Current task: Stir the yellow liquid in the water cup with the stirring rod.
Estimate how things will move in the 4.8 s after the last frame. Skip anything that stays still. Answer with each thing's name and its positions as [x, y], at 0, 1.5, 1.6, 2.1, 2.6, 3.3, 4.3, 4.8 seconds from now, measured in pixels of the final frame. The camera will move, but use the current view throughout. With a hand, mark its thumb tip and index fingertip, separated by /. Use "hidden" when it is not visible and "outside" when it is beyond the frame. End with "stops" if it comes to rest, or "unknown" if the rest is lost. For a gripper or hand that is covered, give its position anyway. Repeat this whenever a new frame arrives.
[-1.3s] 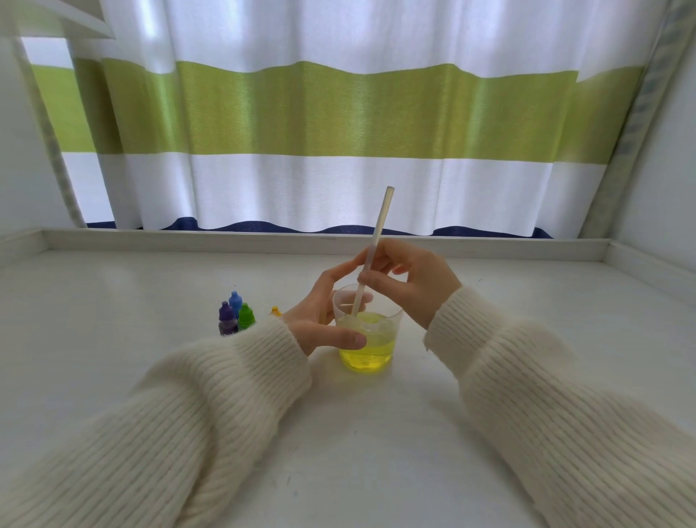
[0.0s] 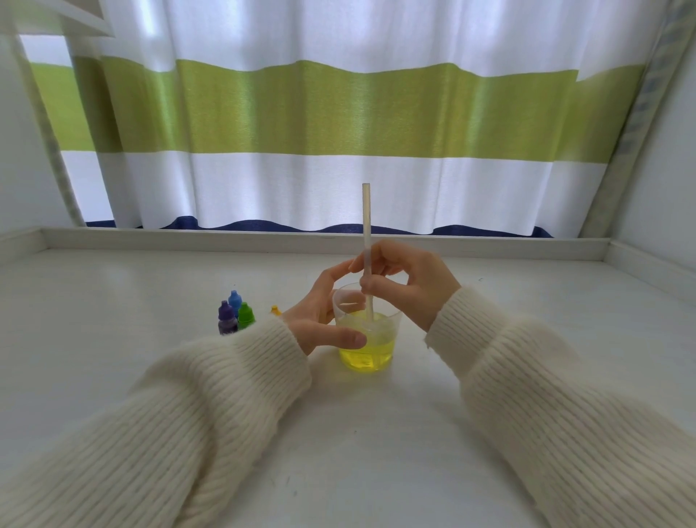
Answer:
right hand: [357, 277]/[352, 271] [361, 277]/[357, 272] [358, 276]/[356, 271] [362, 269]/[361, 263] [367, 274]/[362, 271] [361, 269]/[359, 263] [354, 276]/[352, 269] [372, 266]/[366, 262]

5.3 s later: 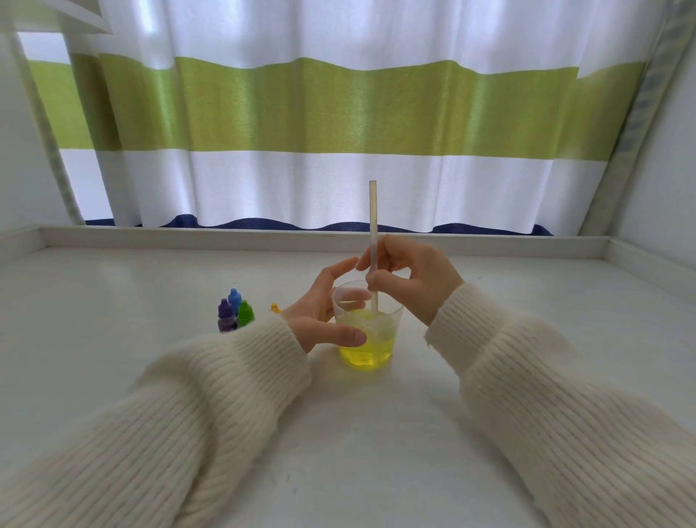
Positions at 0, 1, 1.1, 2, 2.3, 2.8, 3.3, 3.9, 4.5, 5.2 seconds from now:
translucent stirring rod: [374, 249] [380, 248] [378, 249] [379, 248] [381, 249] [375, 250] [381, 247] [392, 247] [393, 250] [388, 252]
left hand: [363, 345]/[361, 263] [362, 343]/[359, 263] [363, 344]/[359, 262] [370, 332]/[358, 259] [371, 294]/[361, 249] [356, 272]/[362, 250] [369, 312]/[357, 248] [381, 318]/[365, 238] [380, 326]/[369, 241] [379, 327]/[368, 244]
right hand: [364, 274]/[358, 269] [373, 268]/[369, 264] [372, 271]/[366, 268] [370, 267]/[367, 261] [371, 270]/[366, 264] [358, 271]/[355, 263] [370, 264]/[366, 257] [385, 247]/[380, 256] [384, 255]/[378, 264] [380, 257]/[371, 254]

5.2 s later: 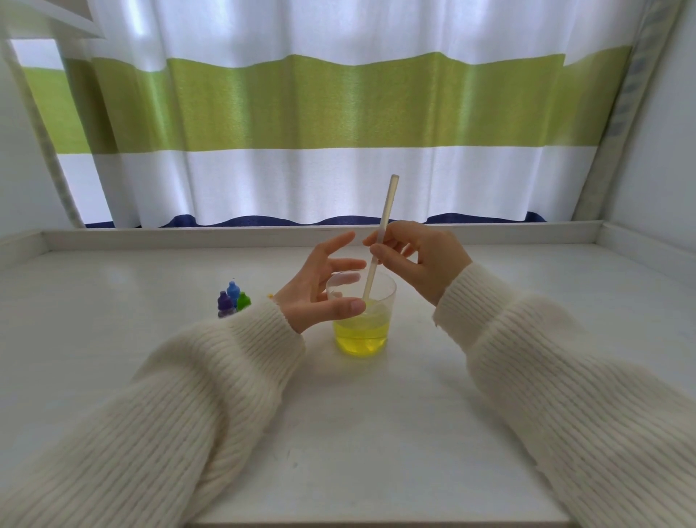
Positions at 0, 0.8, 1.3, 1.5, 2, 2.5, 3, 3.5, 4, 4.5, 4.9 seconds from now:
right hand: [372, 245]/[363, 243] [364, 248]/[359, 255] [371, 245]/[364, 247] [374, 244]/[370, 249] [376, 246]/[372, 255] [366, 249]/[357, 255] [371, 245]/[362, 245] [378, 243]/[374, 253] [373, 246]/[371, 251] [367, 248]/[362, 253] [369, 246]/[358, 247]

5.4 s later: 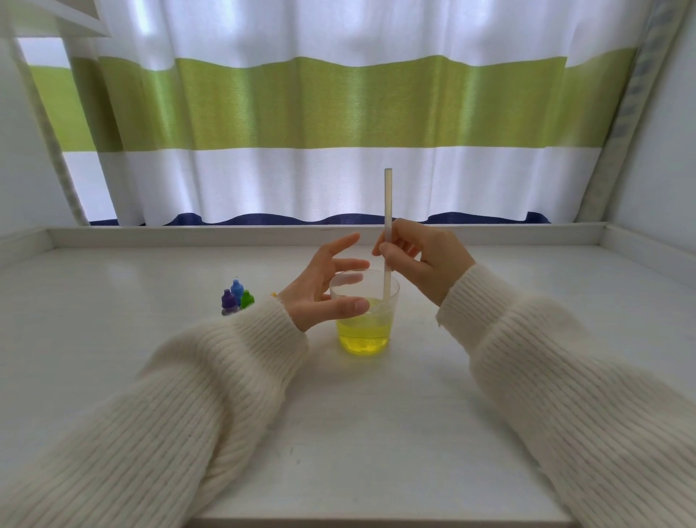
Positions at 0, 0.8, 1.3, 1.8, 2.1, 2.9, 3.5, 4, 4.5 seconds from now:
right hand: [382, 243]/[376, 252] [374, 244]/[366, 247] [380, 243]/[375, 252] [368, 248]/[358, 251] [377, 243]/[368, 245] [369, 247]/[360, 254] [377, 242]/[368, 242] [375, 244]/[370, 252] [369, 243]/[358, 246]

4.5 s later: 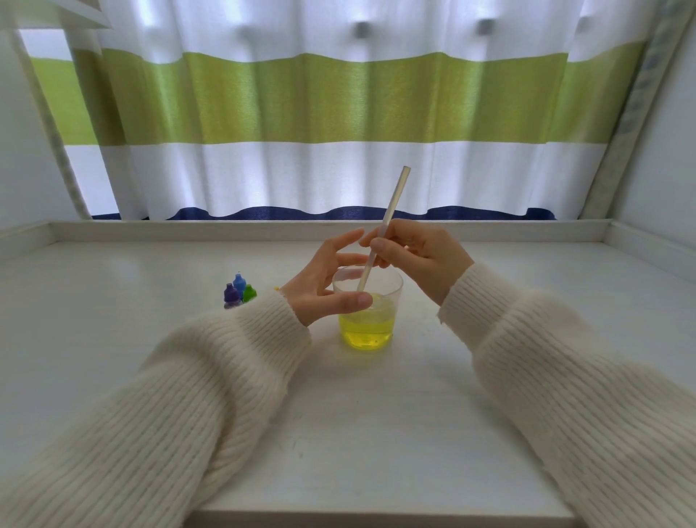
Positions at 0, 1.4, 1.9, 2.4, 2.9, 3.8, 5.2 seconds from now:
left hand: [377, 303]/[367, 231] [328, 225]/[349, 220] [332, 227]/[350, 221] [333, 227]/[349, 222] [338, 230]/[351, 221] [332, 228]/[350, 222] [332, 229]/[350, 223]
right hand: [372, 237]/[362, 241] [374, 252]/[373, 235] [374, 256]/[370, 246] [362, 255]/[360, 246] [382, 250]/[375, 242] [366, 253]/[362, 245] [362, 256]/[358, 247]

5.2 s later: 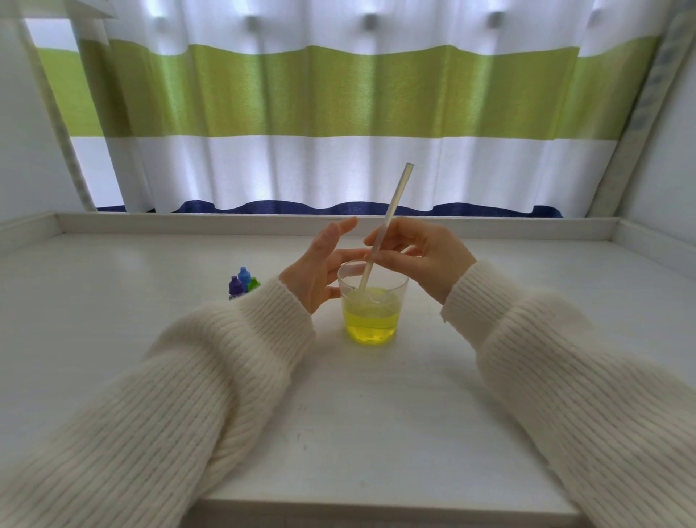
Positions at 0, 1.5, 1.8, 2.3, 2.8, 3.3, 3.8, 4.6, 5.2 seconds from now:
right hand: [368, 250]/[364, 241] [387, 247]/[380, 240] [384, 250]/[380, 244] [365, 256]/[361, 246] [385, 247]/[378, 240] [371, 254]/[366, 247] [379, 245]/[374, 237] [366, 255]/[362, 245] [386, 246]/[381, 240]

